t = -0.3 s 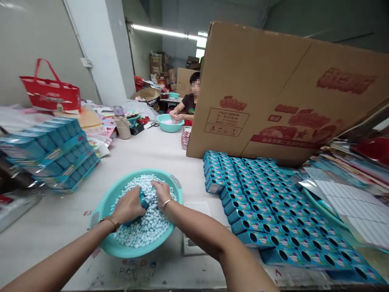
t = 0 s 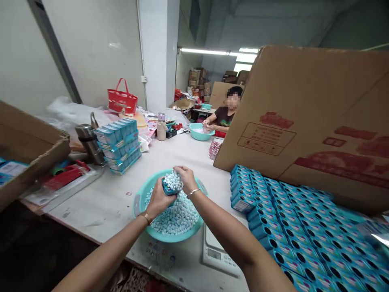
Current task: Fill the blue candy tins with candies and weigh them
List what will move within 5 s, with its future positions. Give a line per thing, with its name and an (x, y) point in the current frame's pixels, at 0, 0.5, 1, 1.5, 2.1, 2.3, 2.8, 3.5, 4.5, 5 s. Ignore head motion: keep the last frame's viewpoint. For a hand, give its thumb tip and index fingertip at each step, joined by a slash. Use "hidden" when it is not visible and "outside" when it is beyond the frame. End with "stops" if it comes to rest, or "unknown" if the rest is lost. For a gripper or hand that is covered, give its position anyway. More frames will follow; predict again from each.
blue candy tin: (171, 190) (170, 192) (170, 196) (170, 195) (164, 208) (166, 206) (171, 191) (171, 194) (170, 197) (152, 216)
blue candy tin: (172, 182) (171, 184) (170, 187) (170, 186) (168, 200) (171, 199) (174, 184) (171, 185) (170, 186) (156, 197)
left hand: (176, 193)/(167, 177) (171, 196)/(168, 179) (169, 199)/(168, 182) (170, 200)/(169, 183) (162, 210)/(169, 197) (168, 210)/(173, 198) (178, 194)/(170, 180) (173, 199)/(170, 181) (176, 205)/(171, 185) (158, 223)/(156, 196)
right hand: (175, 167)/(174, 169) (173, 171)/(173, 175) (173, 171)/(171, 176) (177, 167)/(169, 176) (184, 190)/(187, 188) (181, 186)/(181, 186) (176, 169)/(175, 172) (171, 175)/(170, 176) (174, 176)/(171, 181) (177, 211)/(176, 197)

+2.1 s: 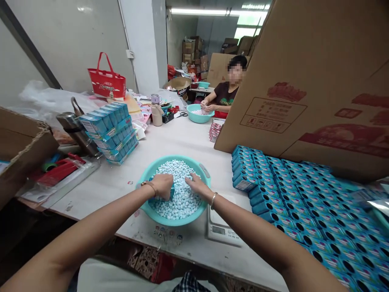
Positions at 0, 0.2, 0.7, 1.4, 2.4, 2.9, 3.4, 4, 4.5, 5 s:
blue candy tin: (167, 195) (169, 193) (173, 178) (173, 181) (172, 184) (154, 204) (159, 202) (168, 193) (175, 187) (217, 189)
blue candy tin: (170, 187) (172, 186) (174, 171) (171, 173) (170, 175) (156, 188) (165, 186) (170, 181) (173, 178) (217, 177)
left hand: (165, 198)/(171, 184) (171, 196)/(175, 184) (179, 180)/(170, 167) (175, 185)/(170, 168) (179, 192)/(171, 172) (162, 212)/(156, 185) (163, 208)/(155, 176) unknown
right hand: (186, 176)/(188, 173) (182, 172)/(182, 172) (175, 156)/(175, 158) (171, 162)/(170, 164) (174, 163)/(171, 168) (180, 197)/(178, 183) (181, 171)/(182, 176) (184, 158)/(181, 159) (177, 162)/(172, 164) (224, 171)/(217, 167)

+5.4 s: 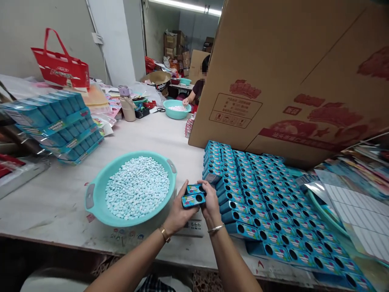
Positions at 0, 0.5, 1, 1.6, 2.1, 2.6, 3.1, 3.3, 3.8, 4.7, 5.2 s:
blue candy tin: (193, 200) (159, 238) (137, 235) (139, 233) stops
blue candy tin: (194, 190) (189, 192) (189, 192) (189, 192) (189, 192) (189, 192) (189, 192) (189, 192) (195, 196) (171, 158) (163, 145)
left hand: (200, 207)/(188, 181) (165, 243)/(167, 223) (145, 238)/(142, 233) (147, 237)/(143, 226) (129, 250)/(118, 230) (119, 242)/(100, 225) (113, 239)/(94, 222) (115, 224)/(103, 201) (196, 207)/(196, 182) unknown
right hand: (203, 185)/(200, 183) (204, 180)/(201, 175) (130, 201)/(134, 185) (138, 171)/(139, 173) (154, 154)/(151, 159) (198, 187)/(196, 190) (224, 180)/(221, 184) (232, 186)/(228, 189) (225, 194)/(224, 196) (213, 182)/(212, 186) (153, 170)/(153, 175)

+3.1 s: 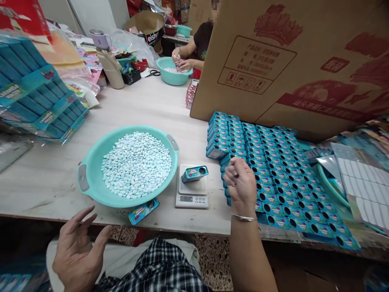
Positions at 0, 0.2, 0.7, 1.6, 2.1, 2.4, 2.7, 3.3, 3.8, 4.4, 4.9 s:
blue candy tin: (143, 212) (143, 212) (143, 212) (143, 212) (143, 212) (143, 218) (86, 239) (135, 172) (120, 164) (143, 165) (193, 170)
blue candy tin: (194, 174) (194, 174) (198, 174) (170, 133) (160, 118) stops
left hand: (112, 224)/(87, 209) (109, 213)/(89, 191) (200, 186)/(201, 160) unknown
right hand: (236, 159)/(231, 163) (244, 166)/(238, 169) (234, 173)/(231, 174) (220, 160)/(218, 164) (149, 149)/(149, 155) (135, 184)/(138, 161) (137, 167)/(142, 151) (143, 157)/(148, 149) (138, 147)/(140, 150) (157, 132)/(153, 141) (188, 132)/(186, 132)

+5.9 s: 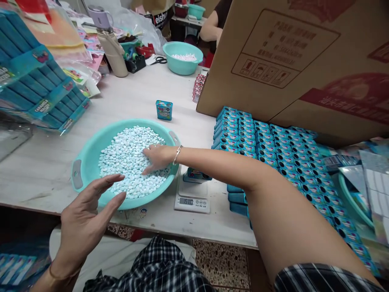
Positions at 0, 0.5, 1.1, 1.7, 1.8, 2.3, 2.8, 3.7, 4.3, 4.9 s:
blue candy tin: (198, 176) (198, 176) (201, 174) (202, 175) (202, 174) (202, 176) (202, 176) (205, 176) (203, 177) (199, 161)
handful of pale blue candies: hidden (151, 143) (223, 159) (225, 165) (225, 165) (261, 165) (262, 176) (231, 165) (252, 168) (258, 178)
left hand: (125, 192)/(119, 176) (123, 193)/(120, 180) (204, 182)/(206, 164) (202, 179)/(204, 168) (202, 179)/(204, 168) (195, 179)/(196, 158) (192, 176)/(195, 164) (207, 172)/(203, 174) (199, 160)/(200, 156) (204, 155)/(202, 148)
right hand: (145, 171)/(146, 157) (142, 127)/(141, 137) (229, 140)/(226, 147) (237, 147)/(230, 154) (237, 147)/(230, 154) (264, 155)/(267, 162) (266, 164)/(268, 171) (240, 151)/(234, 157) (260, 154)/(256, 161) (262, 164)/(261, 170)

